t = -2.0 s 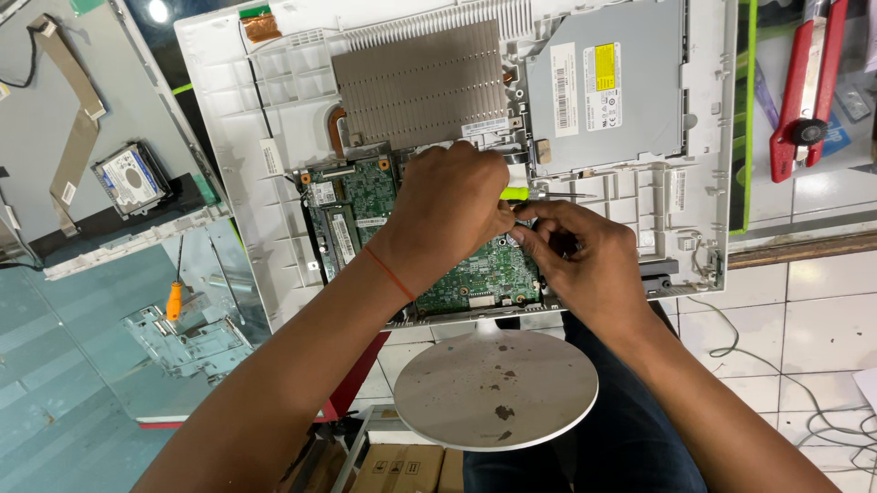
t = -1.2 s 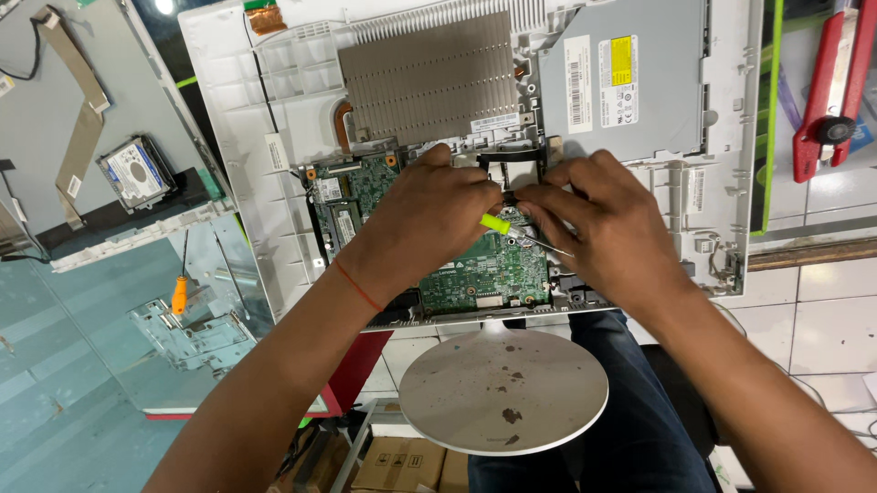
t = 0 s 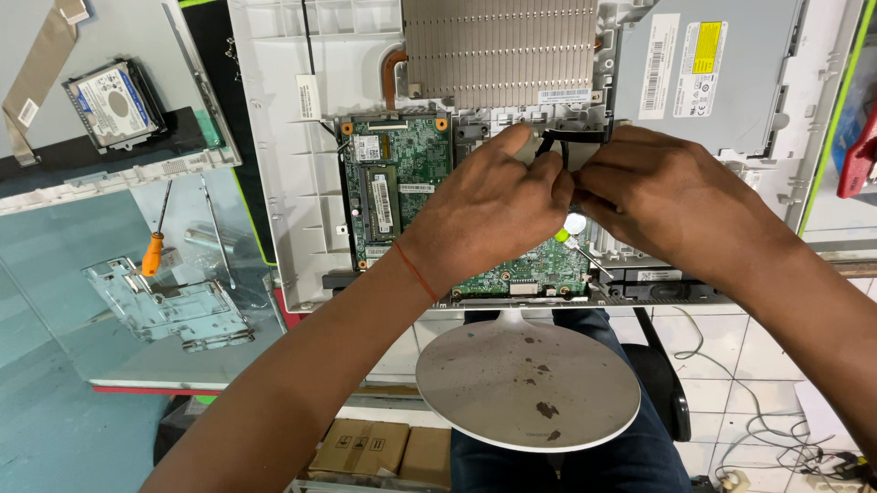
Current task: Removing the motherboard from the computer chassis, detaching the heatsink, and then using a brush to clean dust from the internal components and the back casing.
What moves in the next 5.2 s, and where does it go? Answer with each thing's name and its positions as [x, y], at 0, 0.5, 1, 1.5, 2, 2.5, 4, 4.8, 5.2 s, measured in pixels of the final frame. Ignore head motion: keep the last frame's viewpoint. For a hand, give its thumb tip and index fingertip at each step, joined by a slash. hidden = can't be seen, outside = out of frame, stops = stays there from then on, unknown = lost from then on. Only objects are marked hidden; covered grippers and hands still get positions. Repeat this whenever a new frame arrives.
small lime-green screwdriver: [567, 240] [569, 240] [570, 231] [571, 229] [578, 235] [580, 214] [273, 247] hidden hidden
left hand: [532, 172]/[535, 200] [547, 186]/[536, 198] [526, 186]/[539, 194] [526, 188]/[543, 191] [550, 181]/[545, 190] [557, 176]/[531, 206] [288, 236]/[252, 226] [563, 353]/[579, 345] [586, 350]/[586, 359]
right hand: [578, 199]/[593, 198] [580, 195]/[596, 197] [578, 186]/[579, 185] [576, 182]/[588, 189] [580, 191]/[587, 180] [590, 199]/[607, 179] [612, 233]/[610, 234] [596, 311]/[566, 314] [592, 308]/[570, 308]

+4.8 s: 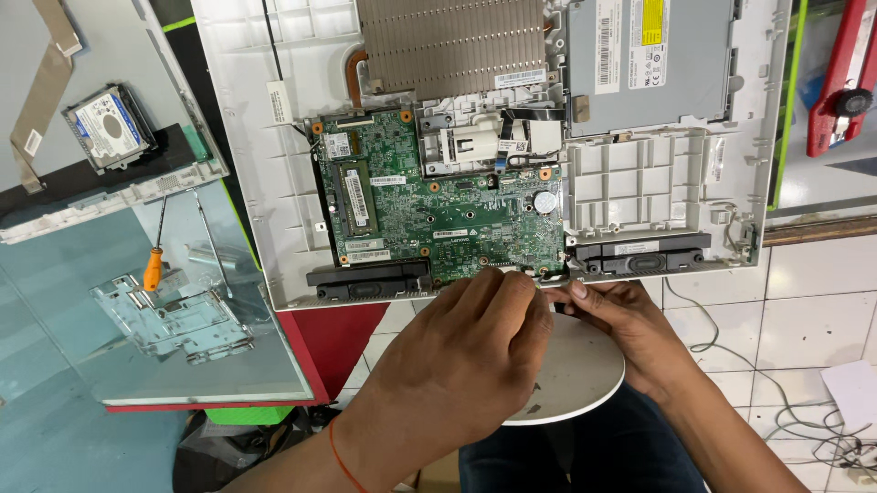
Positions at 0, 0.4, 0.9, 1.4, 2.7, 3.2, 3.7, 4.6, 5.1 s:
left hand: [515, 315]/[531, 307] [539, 312]/[541, 322] [568, 329]/[569, 325] [614, 340]/[598, 329] [627, 306]/[622, 305] [608, 313]/[601, 309] [598, 320]/[587, 303] [604, 311]/[605, 299] [588, 301]/[589, 303]
right hand: [569, 288]/[544, 295] [567, 286]/[549, 290] [565, 289]/[562, 294] [570, 279]/[588, 295] unknown

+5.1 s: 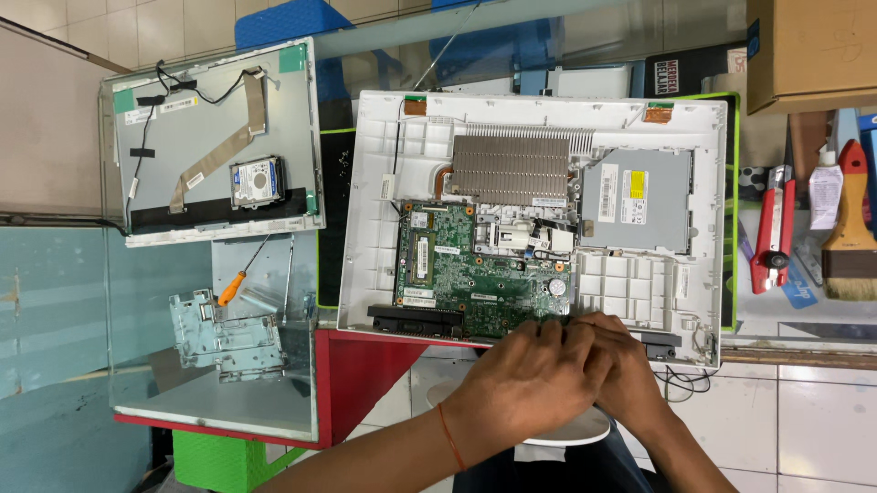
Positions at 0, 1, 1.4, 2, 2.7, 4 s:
white all-in-one computer chassis with stand: [534, 223] [534, 223] [534, 223] [525, 246] [539, 236] [535, 237]
left hand: [582, 357]/[583, 361] [541, 357]/[557, 356] [550, 359]/[555, 376] [540, 348]/[544, 356] [568, 357]/[567, 371] [503, 318]/[511, 338]
right hand: [569, 351]/[563, 350] [571, 345]/[574, 326] [611, 370]/[600, 333] [553, 432]/[540, 408] [594, 356]/[603, 333] [566, 310]/[556, 305]

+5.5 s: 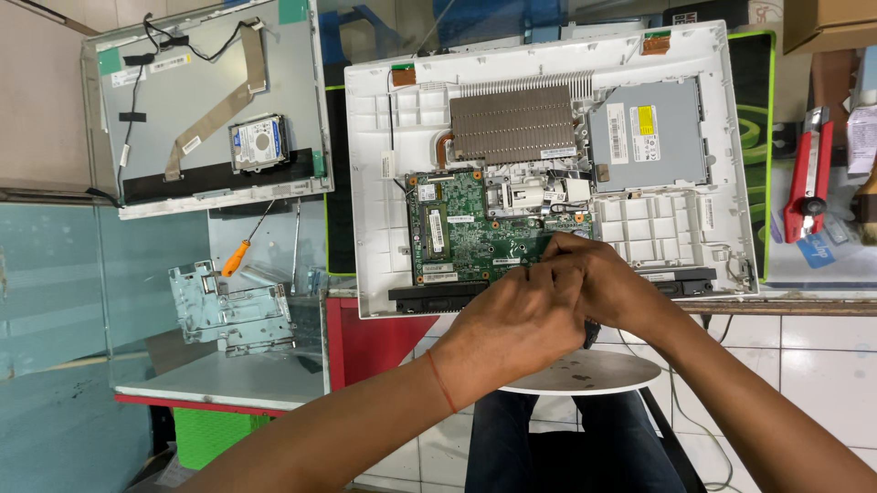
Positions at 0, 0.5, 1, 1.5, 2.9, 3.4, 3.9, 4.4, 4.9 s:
left hand: [552, 293]/[554, 294] [551, 296]/[551, 296] [556, 289]/[563, 267] [583, 305]/[583, 299] [538, 278]/[547, 275] [479, 302]/[489, 296] [485, 305]/[496, 296] [491, 304]/[500, 305] [462, 300]/[470, 295]
right hand: [543, 294]/[546, 292] [541, 294]/[550, 295] [554, 295]/[569, 296] [553, 297]/[566, 294] [549, 288]/[558, 283] [534, 269]/[534, 271] [513, 277]/[506, 273] [497, 302]/[503, 304] [487, 298]/[493, 298]

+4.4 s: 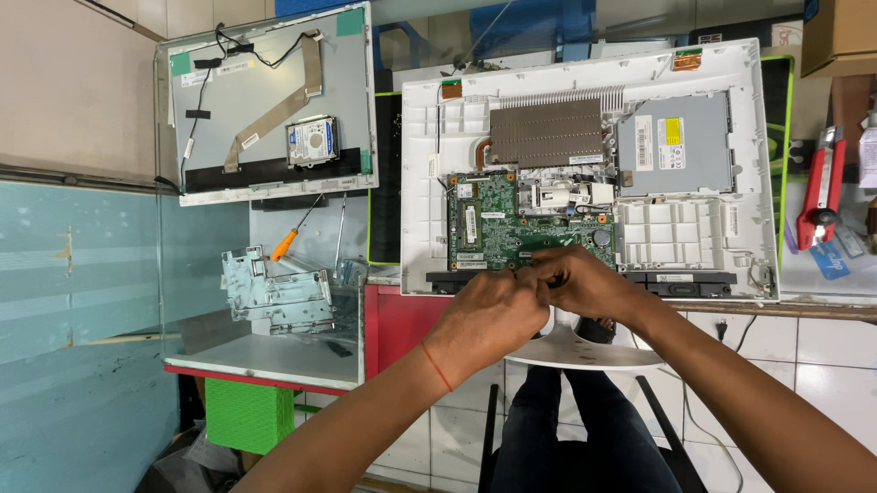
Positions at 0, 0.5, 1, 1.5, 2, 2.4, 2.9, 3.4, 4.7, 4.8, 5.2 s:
small lime-green screwdriver: hidden hidden hidden hidden hidden hidden hidden hidden [454, 262] [415, 242] [367, 193]
left hand: [521, 295]/[528, 297] [495, 290]/[502, 286] [502, 309]/[497, 289] [478, 298]/[502, 284] [476, 299]/[489, 292] [483, 295]/[498, 281] [478, 289]/[487, 283] [485, 291]/[501, 272] [449, 268]/[442, 261] [411, 250]/[408, 243] [379, 205]/[377, 218]
right hand: [524, 296]/[529, 298] [515, 291]/[520, 292] [508, 290]/[502, 292] [517, 285]/[513, 295] [515, 285]/[500, 289] [513, 290]/[500, 289] [505, 296]/[506, 291] [509, 289]/[515, 293] [508, 284]/[510, 279] [507, 276]/[512, 274] [492, 235]/[507, 253]

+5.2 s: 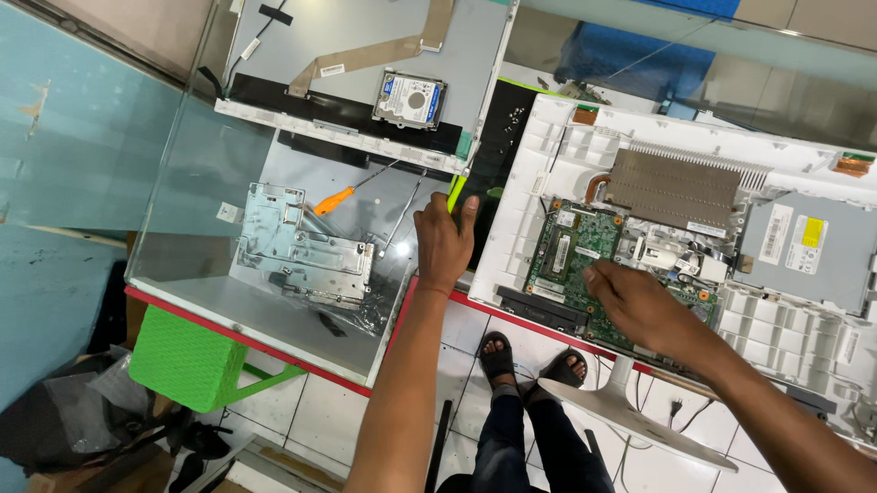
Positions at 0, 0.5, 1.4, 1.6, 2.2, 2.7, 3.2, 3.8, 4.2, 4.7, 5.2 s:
right hand: [593, 276]/[596, 299] [522, 136]/[509, 140] [599, 162]/[588, 158] [734, 253]/[733, 246] [725, 360]/[723, 359] [722, 364]/[718, 364] stops

